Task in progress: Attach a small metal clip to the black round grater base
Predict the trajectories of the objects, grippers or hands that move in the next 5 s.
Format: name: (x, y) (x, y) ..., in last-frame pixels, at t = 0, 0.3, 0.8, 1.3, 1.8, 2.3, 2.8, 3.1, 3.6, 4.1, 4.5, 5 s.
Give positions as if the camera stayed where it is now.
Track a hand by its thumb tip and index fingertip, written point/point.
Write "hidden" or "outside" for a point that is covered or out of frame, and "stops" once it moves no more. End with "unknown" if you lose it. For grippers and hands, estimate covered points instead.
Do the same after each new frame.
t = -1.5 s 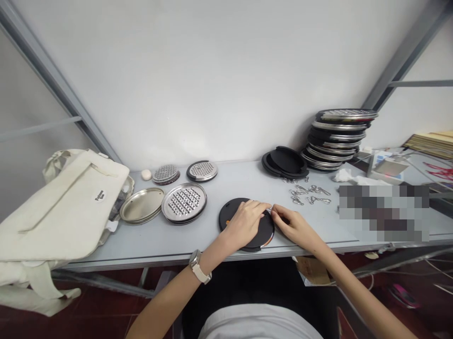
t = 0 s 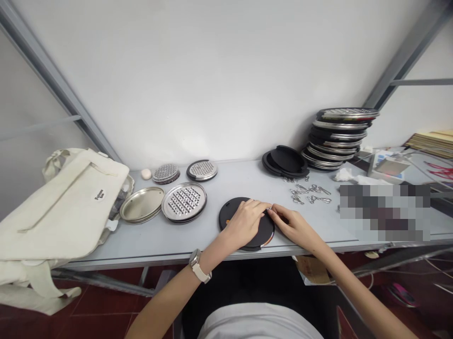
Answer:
left hand: (263, 213)/(277, 207) (262, 212)/(277, 207) (262, 213)/(276, 207) (261, 213)/(278, 207) (265, 212)/(273, 208) (263, 210)/(268, 212) (264, 210)/(267, 204) (265, 213)/(270, 205) (264, 213)/(273, 207) (264, 213)/(275, 208) stops
right hand: (269, 211)/(274, 221) (270, 212)/(274, 221) (272, 214)/(277, 221) (273, 217)/(271, 211) (273, 213)/(272, 205) (271, 216)/(270, 213) (272, 211)/(276, 218) (271, 211)/(272, 219) (271, 211)/(273, 220) (272, 212)/(272, 220) (271, 211)/(272, 220) (272, 211)/(276, 220)

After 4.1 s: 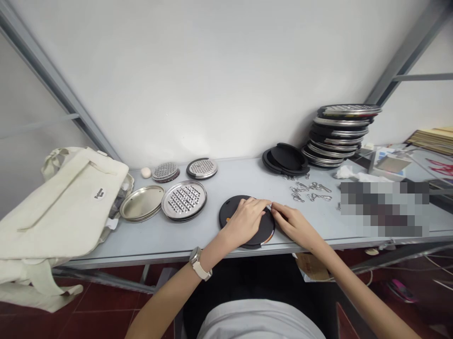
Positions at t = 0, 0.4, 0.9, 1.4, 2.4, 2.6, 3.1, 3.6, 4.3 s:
right hand: (272, 210)/(272, 218) (272, 209)/(272, 218) (272, 209)/(276, 218) (276, 206)/(283, 216) (272, 208)/(271, 217) (272, 208)/(275, 218) stops

